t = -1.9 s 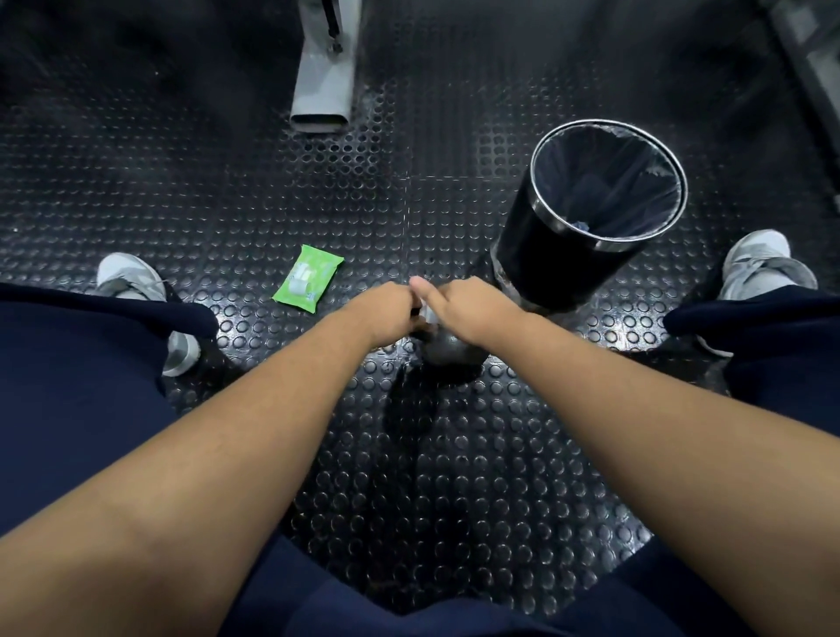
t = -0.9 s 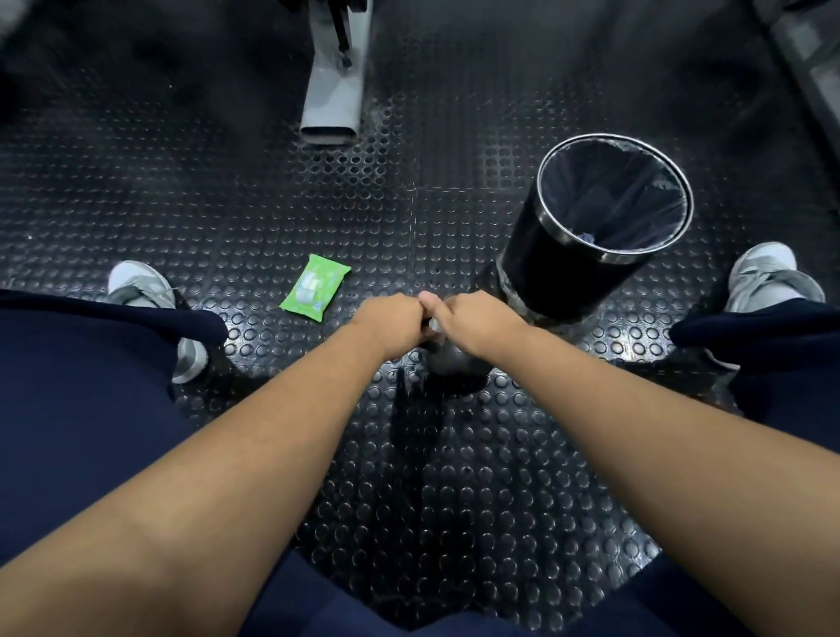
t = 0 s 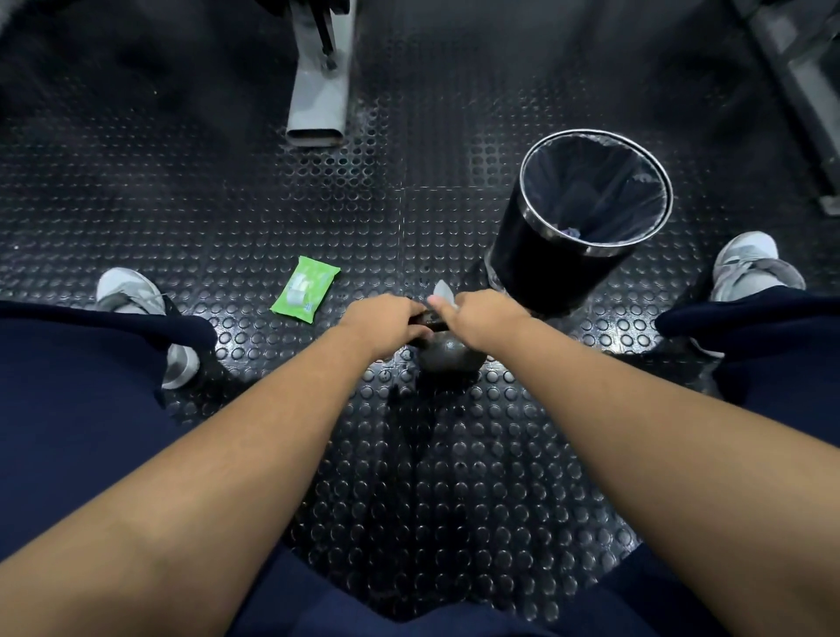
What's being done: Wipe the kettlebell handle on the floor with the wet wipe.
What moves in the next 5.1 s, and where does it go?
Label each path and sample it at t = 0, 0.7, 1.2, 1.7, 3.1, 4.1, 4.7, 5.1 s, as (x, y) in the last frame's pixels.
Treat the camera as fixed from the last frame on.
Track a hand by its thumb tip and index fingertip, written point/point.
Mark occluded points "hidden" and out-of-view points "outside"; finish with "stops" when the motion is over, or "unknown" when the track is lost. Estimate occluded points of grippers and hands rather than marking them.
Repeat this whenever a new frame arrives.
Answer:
white wet wipe: (444, 296) (434, 306) (528, 354) (437, 327) (442, 324) (458, 323) (474, 317) (465, 320)
left hand: (431, 329)/(419, 319) (430, 329)/(417, 322) (434, 331)/(425, 314) (407, 325)/(426, 325) (425, 327)/(430, 312) (430, 331)/(429, 315) stops
right hand: (434, 294)/(460, 317) (440, 302)/(454, 328) (525, 327)/(523, 336) (463, 276)/(446, 303) (461, 280)/(441, 309) (488, 272)/(464, 304) (504, 259)/(485, 293) (492, 261)/(472, 291)

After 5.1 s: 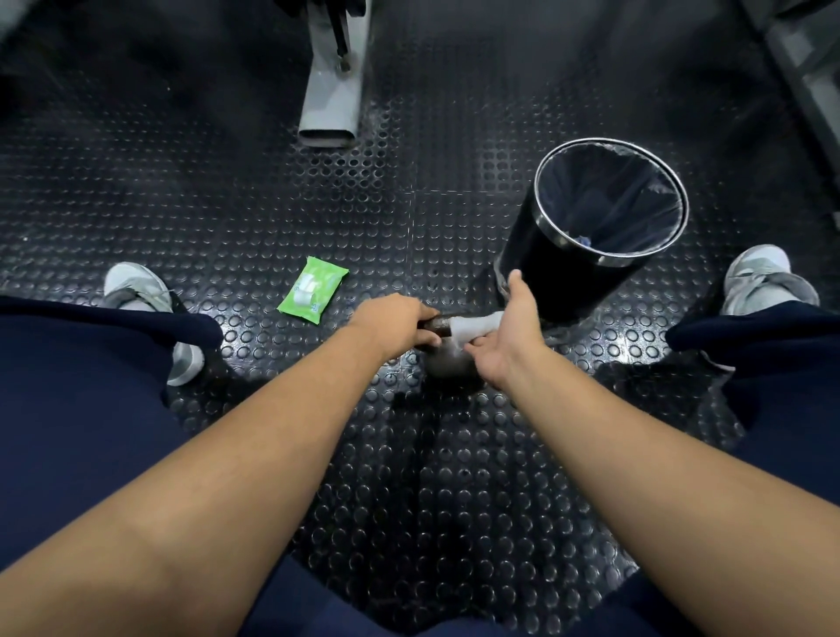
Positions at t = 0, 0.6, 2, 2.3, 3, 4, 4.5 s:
white wet wipe: (475, 327) (485, 334) (445, 350) (472, 342) (464, 347) (476, 347) (471, 342)
left hand: (439, 338)/(436, 321) (439, 337)/(436, 323) (440, 335)/(437, 303) stops
right hand: (506, 268)/(483, 298) (543, 291)/(480, 306) (495, 294)/(436, 318) (525, 294)/(471, 306) (518, 292)/(461, 311) (531, 289)/(478, 308) (523, 288)/(467, 304)

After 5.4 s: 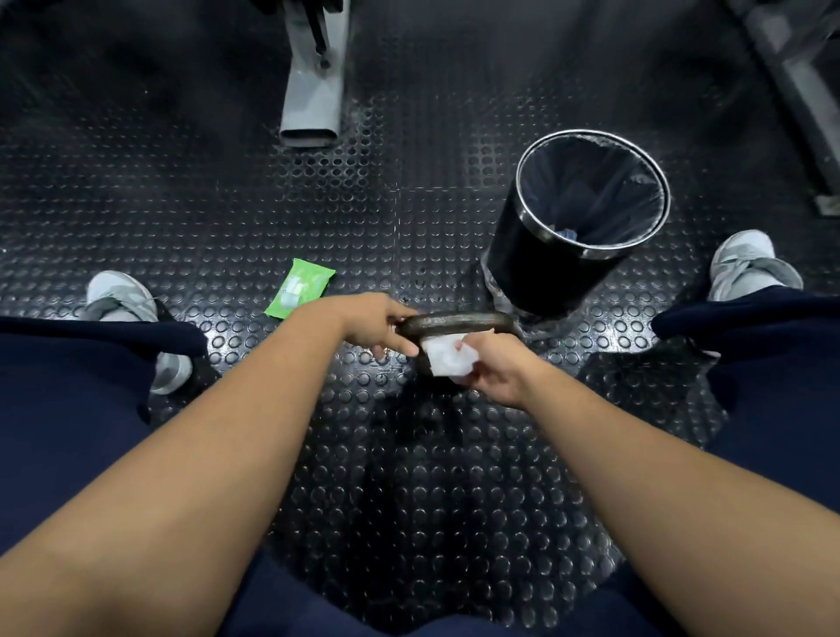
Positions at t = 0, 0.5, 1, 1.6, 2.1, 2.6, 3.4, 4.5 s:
white wet wipe: (450, 355) (430, 307) (413, 255) (409, 319) (420, 310) (430, 300) (412, 346) (412, 354)
left hand: (416, 352)/(425, 319) (434, 260)/(430, 306) (402, 242)/(398, 243) (444, 313)/(402, 306) (423, 263)/(430, 311) (454, 268)/(425, 312) (411, 269)/(441, 323) (408, 307)/(423, 335)
right hand: (455, 346)/(450, 346) (429, 299)/(428, 300) (439, 252)/(442, 253) (452, 347)/(453, 317) (453, 330)/(452, 314) (451, 327)/(449, 302) (443, 334)/(449, 313) (450, 333)/(451, 314)

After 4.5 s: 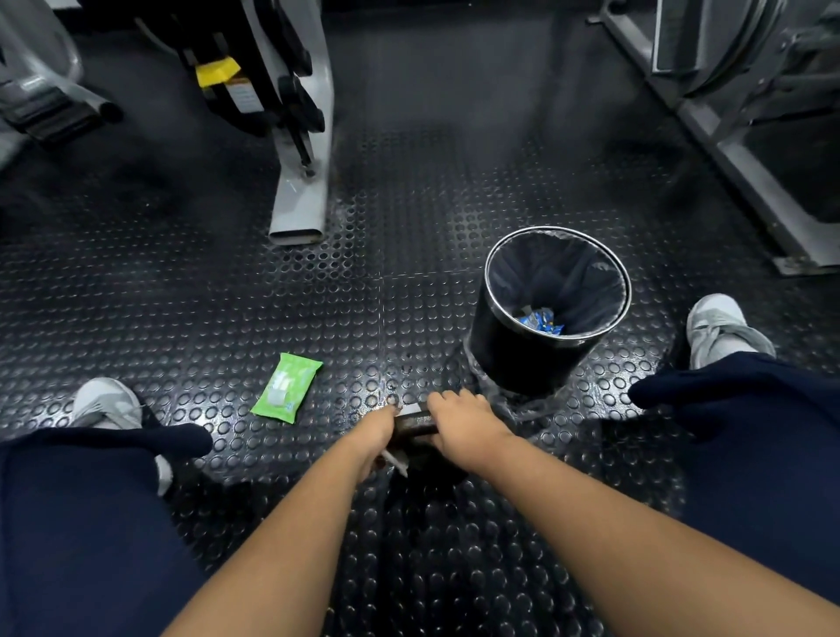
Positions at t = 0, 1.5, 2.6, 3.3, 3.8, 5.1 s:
white wet wipe: (398, 453) (404, 448) (393, 454) (401, 447) (411, 438) (398, 427)
left hand: (392, 404)/(408, 432) (420, 382)/(423, 407) (409, 409)/(420, 429) (406, 402)/(421, 428) (444, 386)/(425, 400) (411, 361)/(391, 413)

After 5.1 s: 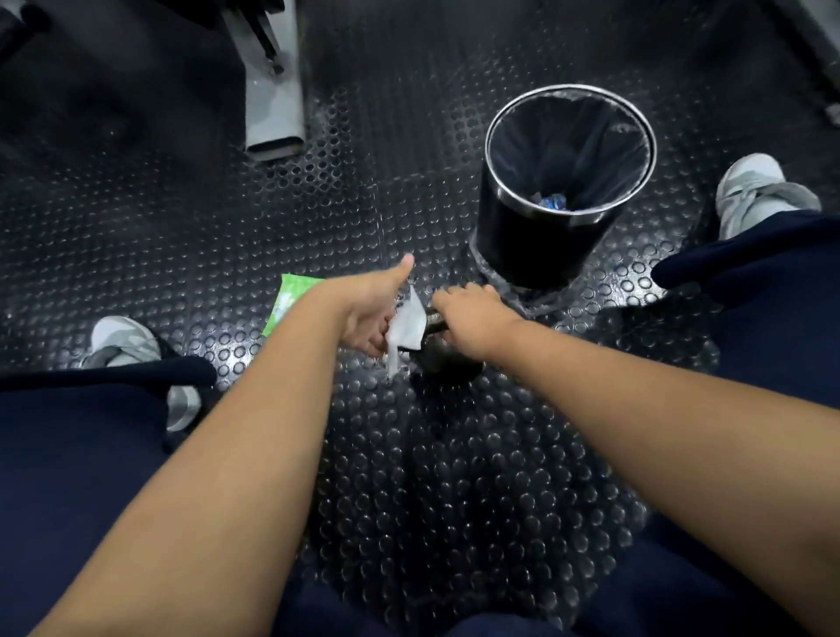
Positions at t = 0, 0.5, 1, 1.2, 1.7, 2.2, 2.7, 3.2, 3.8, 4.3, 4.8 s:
white wet wipe: (406, 327) (401, 336) (408, 354) (407, 357) (423, 295) (402, 352) (428, 333) (408, 352) (407, 303) (409, 318) (413, 335)
left hand: (411, 255)/(398, 316) (393, 281)/(425, 339) (417, 281)/(423, 325) (399, 319)/(415, 325) (436, 304)/(432, 315) (402, 321)/(418, 326) (418, 322)/(427, 322) (395, 322)/(414, 331) (437, 284)/(429, 314) (400, 319)/(417, 323) (413, 317)/(426, 328)
right hand: (447, 328)/(442, 310) (446, 325)/(442, 306) (446, 327)/(443, 306) (446, 326)/(444, 310) (437, 335)/(439, 303) (450, 326)/(446, 312) (443, 329)/(440, 306) (454, 324)/(444, 310) (444, 325)/(437, 293) (451, 327)/(442, 306) (453, 324)/(444, 307)

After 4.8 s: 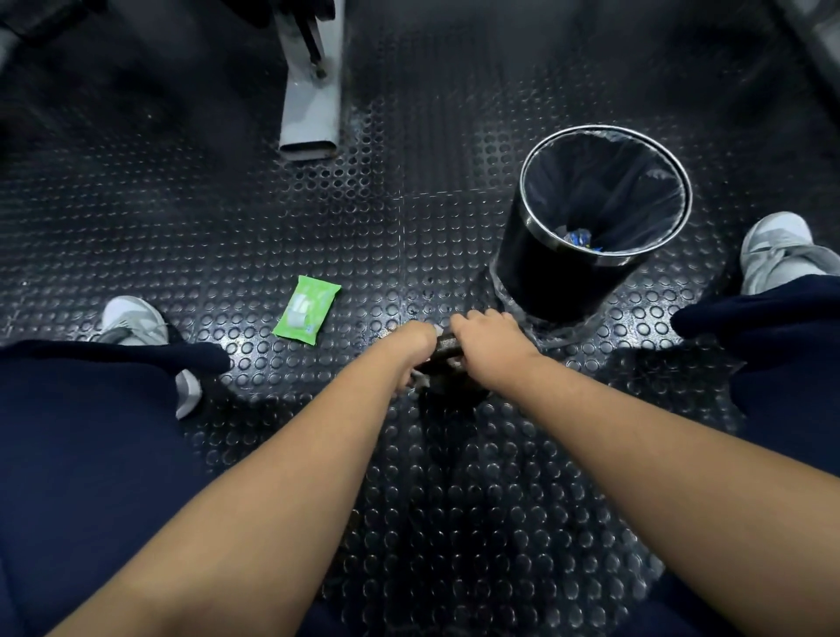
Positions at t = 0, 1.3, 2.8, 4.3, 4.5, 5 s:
white wet wipe: (425, 355) (440, 345) (440, 355) (427, 336) (424, 354) (430, 336)
left hand: (429, 337)/(439, 349) (443, 351)/(447, 348) (436, 333)/(446, 345) (409, 335)/(430, 344) (420, 332)/(437, 345) (427, 329)/(440, 350)

